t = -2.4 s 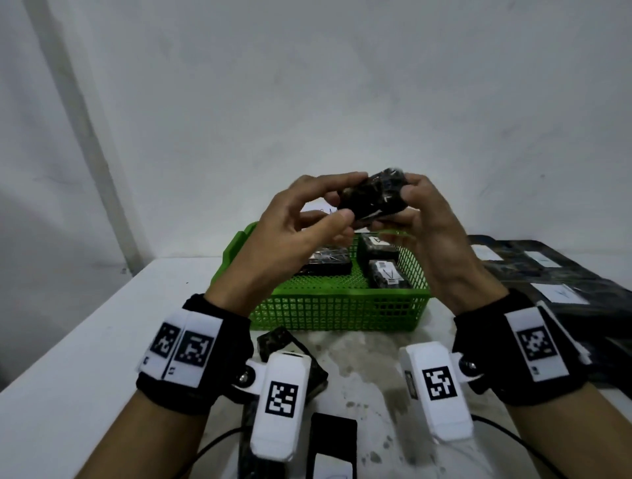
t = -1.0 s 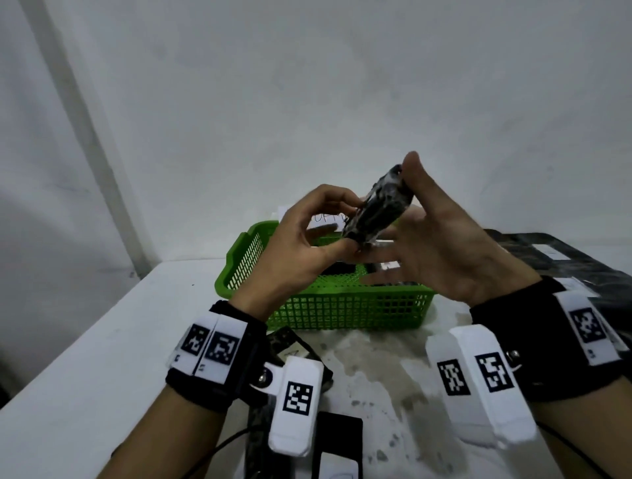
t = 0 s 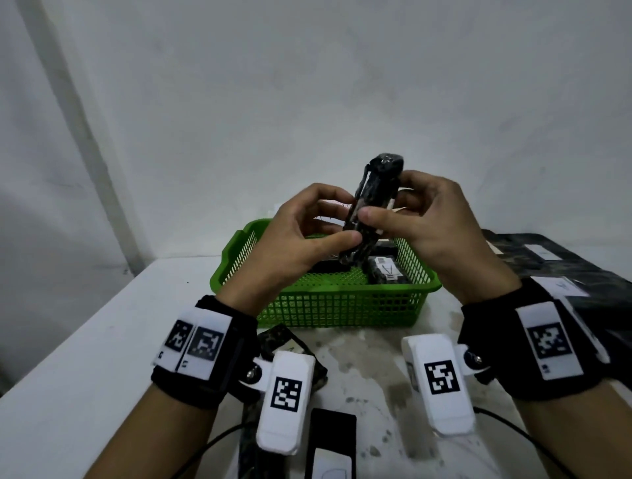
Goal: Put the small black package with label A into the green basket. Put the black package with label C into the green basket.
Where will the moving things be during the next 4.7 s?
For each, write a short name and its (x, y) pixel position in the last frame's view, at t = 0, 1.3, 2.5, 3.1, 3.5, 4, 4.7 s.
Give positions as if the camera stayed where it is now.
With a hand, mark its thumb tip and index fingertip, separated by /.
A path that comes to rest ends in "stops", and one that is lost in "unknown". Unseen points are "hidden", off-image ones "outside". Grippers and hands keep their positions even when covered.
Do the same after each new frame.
small black package with white label A: (371, 207) (343, 228) (269, 274) (279, 275) (286, 275) (297, 275) (297, 275)
black package with label C: hidden hidden (165, 445) (165, 445) (192, 327) (326, 191) (345, 206)
left hand: (361, 238)/(354, 205) (337, 225)/(337, 209) (248, 243)/(251, 233) (181, 391)/(164, 375) (154, 334)/(160, 295) (313, 212)/(308, 202) (320, 204)/(325, 205)
right hand: (359, 214)/(371, 184) (334, 267)/(339, 183) (286, 289)/(287, 267) (186, 311)/(209, 296) (142, 276)/(169, 274) (321, 198)/(327, 166) (342, 202)/(354, 167)

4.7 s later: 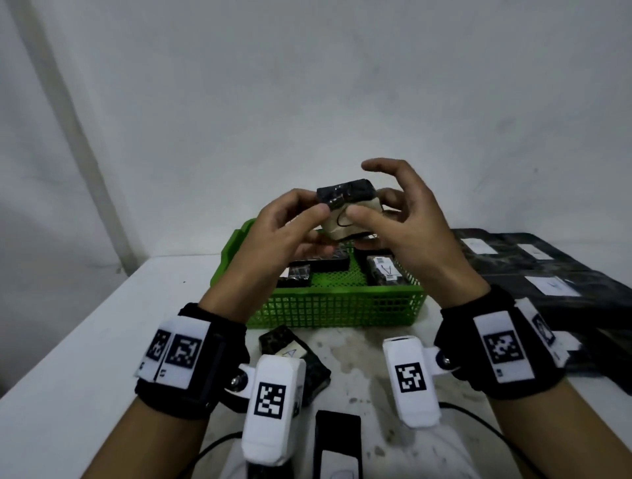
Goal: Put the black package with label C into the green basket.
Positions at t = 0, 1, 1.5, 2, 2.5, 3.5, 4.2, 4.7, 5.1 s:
black package with label C: (350, 208) (362, 211) (364, 216) (368, 217) (357, 217) (369, 223) (365, 212) (374, 219) (353, 217)
left hand: (326, 207)/(331, 209) (342, 216)/(339, 193) (338, 229)/(353, 199) (342, 236)/(346, 191) (333, 225)/(339, 191) (357, 239)/(347, 200) (356, 222)/(345, 201) (359, 230)/(348, 189) (346, 237)/(343, 196)
right hand: (348, 206)/(360, 170) (358, 210)/(362, 200) (366, 204)/(366, 203) (362, 214)/(375, 176) (353, 218)/(361, 183) (362, 222)/(361, 186) (360, 212)/(369, 196) (369, 212)/(368, 192) (359, 208)/(358, 211)

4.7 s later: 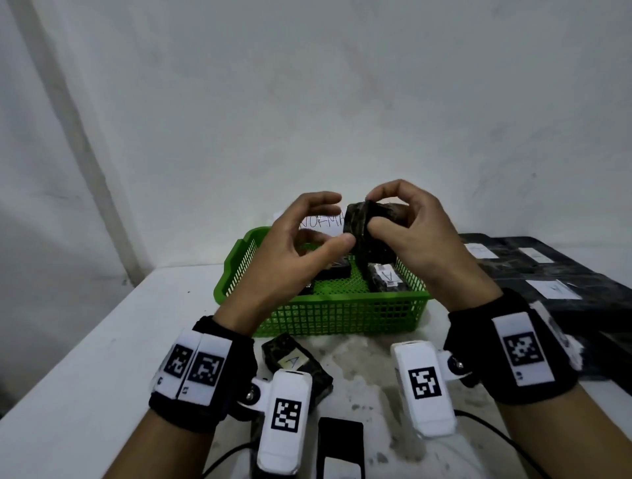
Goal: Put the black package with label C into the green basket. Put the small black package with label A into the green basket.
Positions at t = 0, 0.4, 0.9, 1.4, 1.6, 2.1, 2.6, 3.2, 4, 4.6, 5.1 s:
black package with label C: (370, 227) (350, 226) (338, 228) (324, 247) (329, 275) stops
small black package with cream label A: (297, 366) (297, 366) (297, 366) (297, 366) (297, 366) (297, 366) (297, 366) (334, 256) (370, 215) (368, 228) (365, 235)
left hand: (355, 238)/(345, 199) (344, 246)/(340, 206) (329, 251)/(321, 210) (297, 248)/(284, 213) (289, 254)/(283, 223) (288, 242)/(289, 231) (281, 265)/(286, 268) (280, 247)/(281, 237) (341, 217)/(329, 212) (344, 231)/(334, 214) (348, 229)/(345, 213)
right hand: (366, 221)/(364, 202) (355, 217)/(355, 220) (348, 243)/(347, 211) (318, 256)/(314, 237) (323, 282)/(319, 267) (315, 272)/(324, 257) (285, 362)/(317, 350) (339, 270)/(342, 249) (367, 220)/(378, 209) stops

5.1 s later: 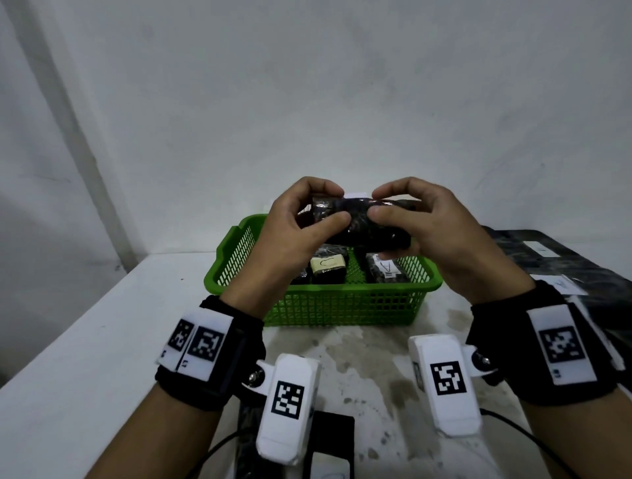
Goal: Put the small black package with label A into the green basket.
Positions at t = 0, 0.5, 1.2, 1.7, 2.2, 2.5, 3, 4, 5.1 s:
small black package with cream label A: (361, 222) (367, 205) (367, 212) (360, 217) (353, 222) (356, 221) (358, 226) (371, 206) (364, 204)
left hand: (344, 216)/(340, 198) (335, 195)/(344, 201) (332, 204)/(338, 200) (339, 226)/(333, 202) (338, 214)/(336, 202) (341, 211)/(340, 197) (332, 224)/(337, 202) (348, 222)/(361, 184) (359, 242)/(352, 199)
right hand: (368, 210)/(372, 197) (365, 210)/(375, 181) (359, 220)/(365, 191) (365, 214)/(377, 204) (359, 211)/(371, 196) (364, 212)/(374, 202) (364, 219)/(373, 198) (364, 203)/(375, 183) (377, 187)/(368, 189)

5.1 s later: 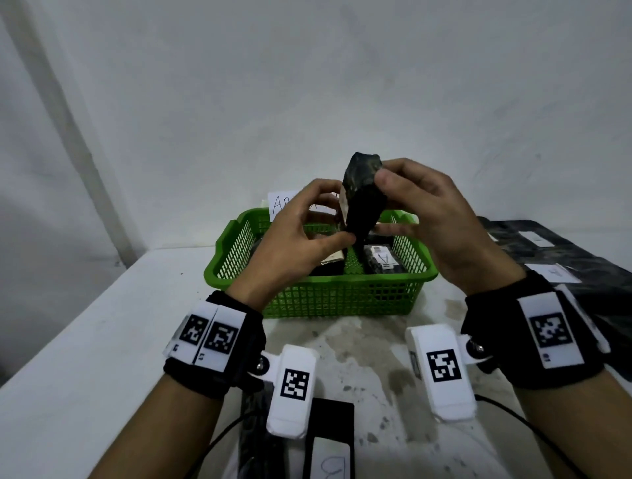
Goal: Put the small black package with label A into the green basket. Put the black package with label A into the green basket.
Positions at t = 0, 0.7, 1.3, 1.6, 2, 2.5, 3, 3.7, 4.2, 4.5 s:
small black package with cream label A: (361, 196) (351, 208) (359, 215) (348, 204) (360, 205) (354, 200) (348, 224) (291, 230) (279, 265) (273, 281)
left hand: (356, 233)/(349, 191) (312, 198)/(316, 181) (328, 207)/(332, 177) (346, 227)/(327, 179) (342, 219)/(331, 172) (326, 206)/(322, 187) (322, 211)/(321, 211) (245, 210)/(255, 204) (229, 248)/(228, 231) (229, 247)/(232, 227)
right hand: (373, 178)/(365, 180) (376, 198)/(349, 197) (355, 219)/(362, 193) (364, 194)/(356, 200) (355, 199)/(362, 185) (373, 201)/(375, 167) (348, 251)/(351, 190) (281, 227)/(276, 210) (271, 267)/(269, 248) (265, 290)/(265, 269)

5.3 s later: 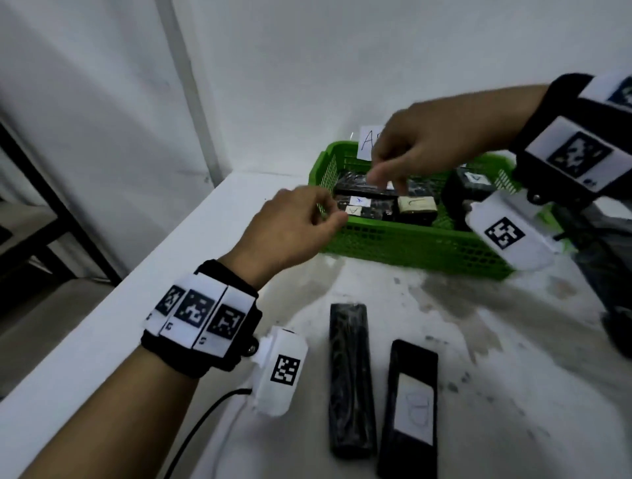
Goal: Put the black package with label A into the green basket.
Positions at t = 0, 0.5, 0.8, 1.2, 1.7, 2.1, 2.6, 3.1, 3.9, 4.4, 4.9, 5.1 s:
long black package with label A: (352, 379) (357, 335) (424, 199) (514, 120) (507, 135) (517, 134) (511, 139) (526, 130) (505, 150) (519, 143) (511, 151) (528, 145)
left hand: (349, 213)/(335, 222) (376, 261)/(353, 260) (379, 174)/(377, 156) (428, 111)/(427, 100) (460, 138)/(449, 117) (468, 137)/(450, 124) (452, 128)/(457, 123) (459, 129)/(460, 124) (457, 140)/(456, 138) (453, 129)/(452, 129) (461, 166)/(464, 132) (463, 151)/(482, 133)
right hand: (361, 181)/(388, 194) (401, 260)/(412, 284) (458, 195)/(451, 176) (509, 147)/(539, 111) (513, 147)/(536, 120) (515, 142)/(547, 134) (542, 130)/(539, 122) (542, 133)/(576, 91) (517, 147)/(532, 125) (517, 151)/(548, 126) (519, 153)/(572, 112) (541, 137)/(607, 95)

